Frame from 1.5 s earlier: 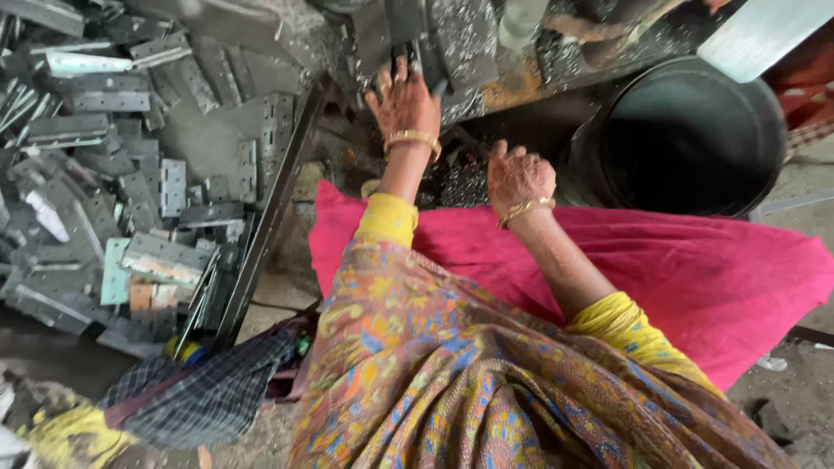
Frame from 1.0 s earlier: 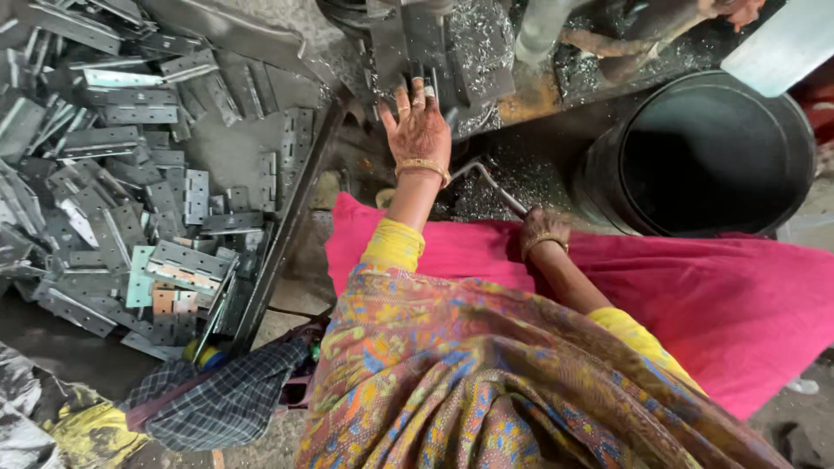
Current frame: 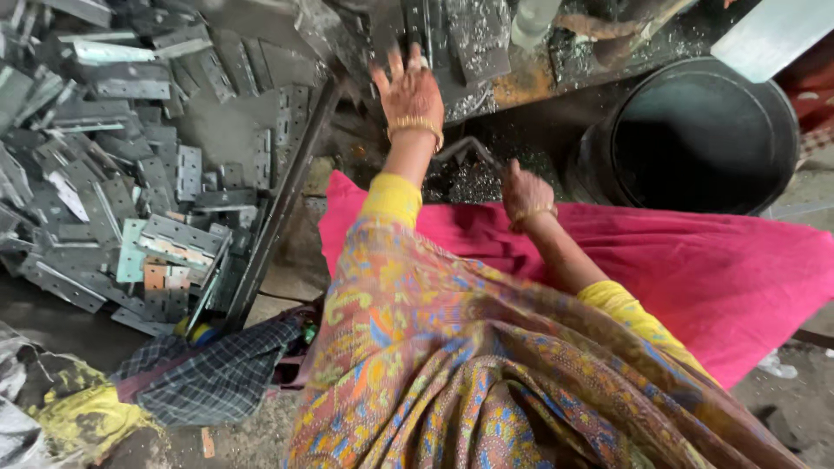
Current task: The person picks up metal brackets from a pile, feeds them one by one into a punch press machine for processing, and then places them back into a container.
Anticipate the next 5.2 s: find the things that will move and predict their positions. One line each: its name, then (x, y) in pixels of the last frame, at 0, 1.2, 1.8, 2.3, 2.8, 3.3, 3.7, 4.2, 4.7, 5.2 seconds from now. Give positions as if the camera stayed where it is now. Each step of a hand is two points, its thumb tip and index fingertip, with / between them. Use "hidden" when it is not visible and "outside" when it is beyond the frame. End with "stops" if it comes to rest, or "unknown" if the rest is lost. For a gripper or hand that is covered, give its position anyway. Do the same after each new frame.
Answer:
steel hinge bracket: (300, 109) (263, 104) (293, 99) (432, 70) (435, 51) (435, 59) (436, 50) (431, 43) (429, 26) (428, 14)
left hand: (422, 84)/(418, 67) (299, 117)/(277, 98) (300, 117)/(272, 101) (461, 107)/(446, 72) (446, 81)/(437, 67) (451, 90)/(427, 74) (432, 90)/(427, 73) (429, 68)/(422, 57) (431, 55)/(426, 41) (431, 56)/(428, 32)
right hand: (509, 176)/(513, 173) (513, 171)/(527, 163) (527, 179)/(533, 173) (510, 193)/(516, 182) (514, 181)/(525, 173) (518, 173)/(522, 165) (517, 187)/(523, 177) (515, 175)/(520, 172) (522, 184)/(528, 157) (515, 184)/(519, 175)

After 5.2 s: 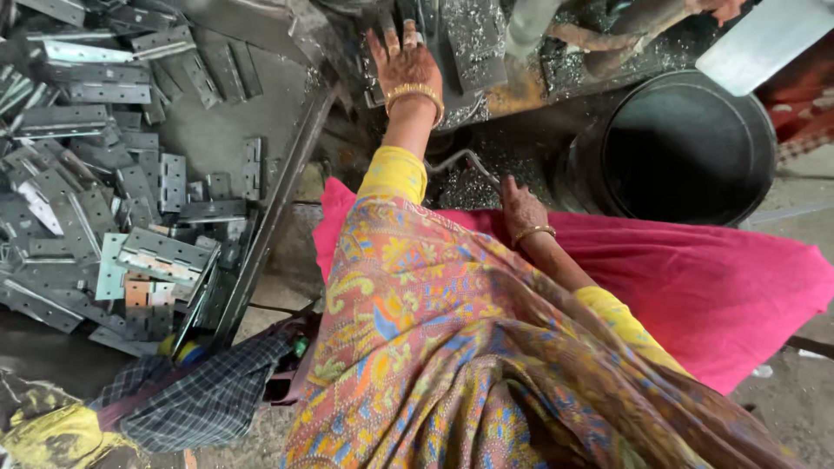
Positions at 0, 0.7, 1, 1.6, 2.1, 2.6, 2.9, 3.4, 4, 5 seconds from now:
bent metal press lever handle: (473, 159) (470, 151) (469, 146) (471, 147) (466, 147) (469, 154) (466, 157) (470, 150) (455, 153) (452, 143)
steel hinge bracket: (417, 26) (419, 28) (416, 65) (421, 61) (417, 65) (418, 54) (415, 47) (416, 40) hidden hidden
steel hinge bracket: (240, 70) (240, 70) (240, 70) (240, 70) (240, 70) (240, 70) (240, 70) (240, 70) (240, 70) (327, 94)
left hand: (421, 64)/(418, 40) (452, 55)/(450, 40) (429, 96)/(421, 89) (440, 83)/(419, 74) (427, 116)/(415, 83) (420, 91)/(416, 73) (420, 84)/(418, 64) (416, 80)/(415, 60) (335, 89)/(317, 71) (307, 116)/(307, 83)
right hand: (504, 192)/(508, 183) (495, 174)/(504, 152) (508, 174)/(510, 155) (507, 170)/(509, 148) (501, 163)/(509, 172) (506, 177)/(509, 174) (499, 185)/(503, 177) (506, 178)/(509, 172) (501, 183)/(510, 172) (476, 175)/(490, 139)

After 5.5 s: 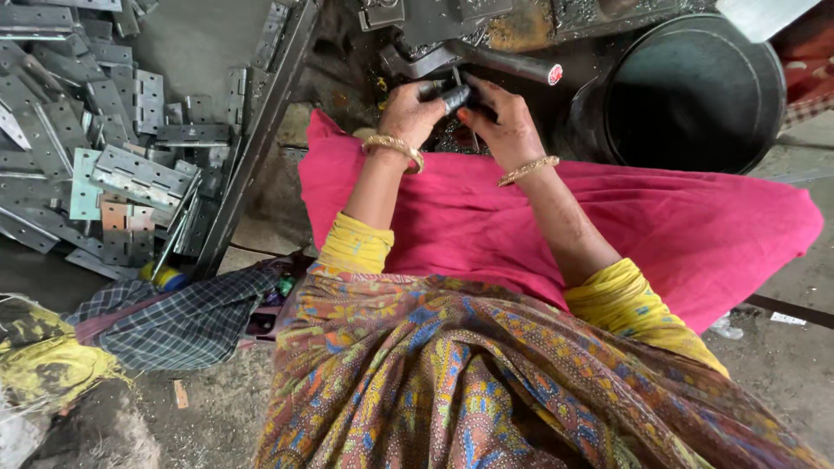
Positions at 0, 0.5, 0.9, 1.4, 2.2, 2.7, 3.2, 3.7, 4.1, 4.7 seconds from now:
bent metal press lever handle: (476, 55) (476, 55) (476, 55) (488, 70) (481, 97) (476, 100) (486, 95) (489, 112) (493, 84) (484, 82)
steel hinge bracket: (450, 91) (458, 102) (456, 77) (431, 2) outside outside outside outside (456, 50) (438, 29)
left hand: (444, 99)/(446, 90) (441, 81)/(446, 84) (444, 85)/(439, 68) (435, 28)/outside (429, 13)/outside outside outside outside (438, 69)/(437, 45) (437, 62)/(433, 55)
right hand: (460, 114)/(467, 76) (474, 95)/(469, 71) (466, 99)/(461, 63) (506, 100)/(516, 83) (522, 133)/(529, 129) (509, 144)/(511, 136) (507, 140)/(524, 133) (518, 154)/(523, 148) (519, 101)/(524, 87) (515, 103)/(521, 105)

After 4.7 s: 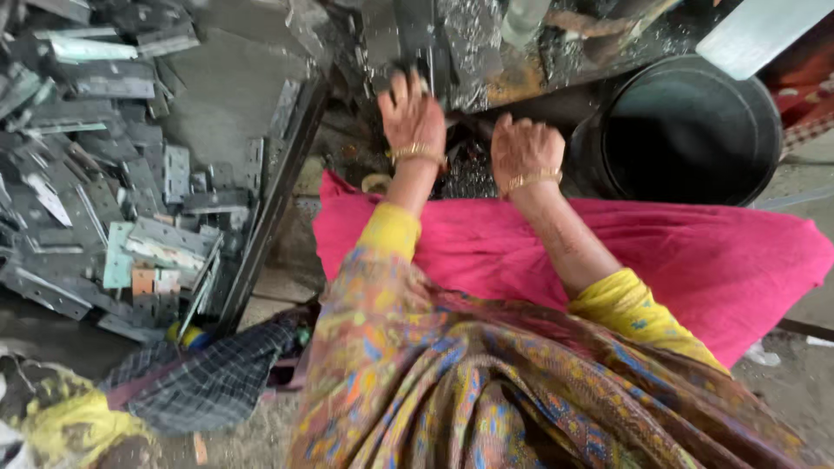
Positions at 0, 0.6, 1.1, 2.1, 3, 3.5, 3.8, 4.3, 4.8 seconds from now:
bent metal press lever handle: (472, 122) (471, 129) (470, 143) (473, 140) (469, 115) (475, 112) (472, 121) stops
steel hinge bracket: (427, 70) (417, 42) (411, 18) hidden hidden hidden hidden hidden hidden
steel hinge bracket: (284, 108) (284, 108) (284, 108) (284, 108) (260, 87) (275, 78) (352, 75) (409, 44) (414, 33)
left hand: (429, 101)/(424, 94) (422, 78)/(417, 64) (421, 66)/(415, 60) (417, 46)/(414, 16) (285, 93)/(258, 70) (278, 89)/(259, 65) (335, 79)/(331, 57) (429, 70)/(421, 61) (422, 77)/(416, 65)
right hand: (506, 135)/(512, 135) (514, 153)/(519, 153) (503, 176)/(511, 167) (507, 194)/(512, 172) (505, 135)/(523, 122) (506, 130)/(527, 125) (498, 153)/(518, 142) (505, 144)/(517, 140) (515, 149)/(520, 145)

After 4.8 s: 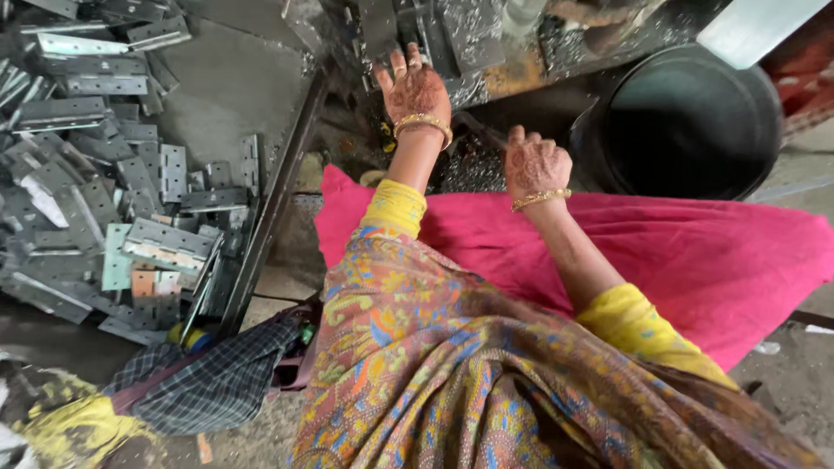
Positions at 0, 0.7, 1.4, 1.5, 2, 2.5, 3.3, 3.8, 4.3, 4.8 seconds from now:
bent metal press lever handle: (477, 128) (478, 143) (476, 147) (475, 138) (476, 145) (475, 143) (473, 149) (473, 137) stops
steel hinge bracket: (420, 39) (417, 26) (414, 16) (415, 20) (416, 19) (414, 17) (405, 7) (430, 65) (454, 13) (433, 47)
left hand: (426, 81)/(420, 69) (423, 76)/(420, 66) (417, 57)/(410, 29) (416, 54)/(411, 38) (413, 58)/(411, 39) (416, 67)/(414, 48) (408, 54)/(403, 18) (439, 129)/(423, 98) (467, 34)/(451, 31) (455, 96)/(434, 68)
right hand: (520, 152)/(525, 148) (516, 181)/(522, 169) (511, 177)/(518, 168) (518, 184)/(520, 170) (509, 175)/(515, 170) (504, 174)/(512, 165) (504, 182)/(508, 172) (508, 165)/(512, 150) (504, 158)/(508, 146) (512, 158)/(515, 154)

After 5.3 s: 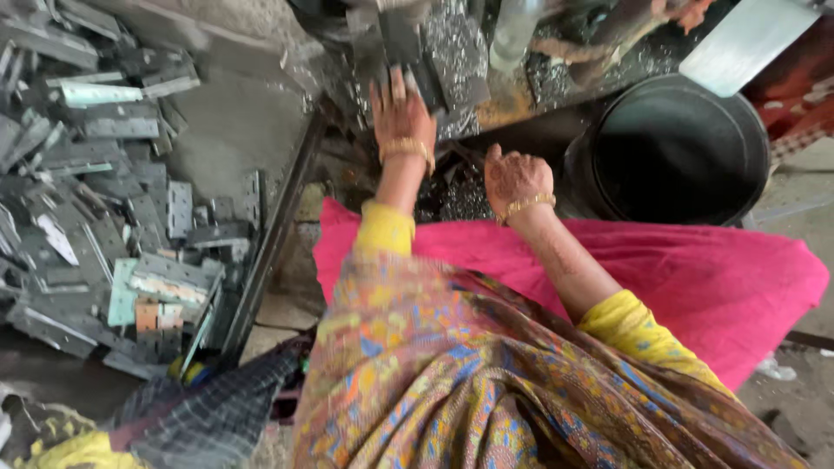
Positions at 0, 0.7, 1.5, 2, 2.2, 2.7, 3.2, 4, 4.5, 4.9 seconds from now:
bent metal press lever handle: (464, 152) (458, 147) (463, 163) (464, 159) (462, 153) (461, 152) (458, 156) (442, 141) (458, 144) (465, 143)
steel hinge bracket: (414, 70) (401, 69) (400, 67) (398, 47) (392, 38) hidden hidden hidden hidden hidden
steel hinge bracket: (253, 197) (253, 197) (253, 197) (253, 197) (253, 197) (253, 197) (253, 197) (248, 143) (438, 102) (406, 76)
left hand: (438, 113)/(411, 80) (412, 101)/(404, 89) (406, 94)/(400, 82) (402, 74)/(397, 68) (400, 58)/(389, 45) (398, 55)/(389, 40) (390, 65)/(380, 36) (259, 152)/(249, 128) (431, 107)/(433, 89) (420, 104)/(409, 86)
right hand: (498, 169)/(501, 153) (496, 170)/(501, 166) (500, 196)/(501, 179) (502, 193)/(503, 185) (495, 179)/(503, 176) (502, 177)/(506, 168) (498, 196)/(500, 177) (455, 174)/(466, 143) (468, 127)/(486, 87) (499, 157)/(505, 158)

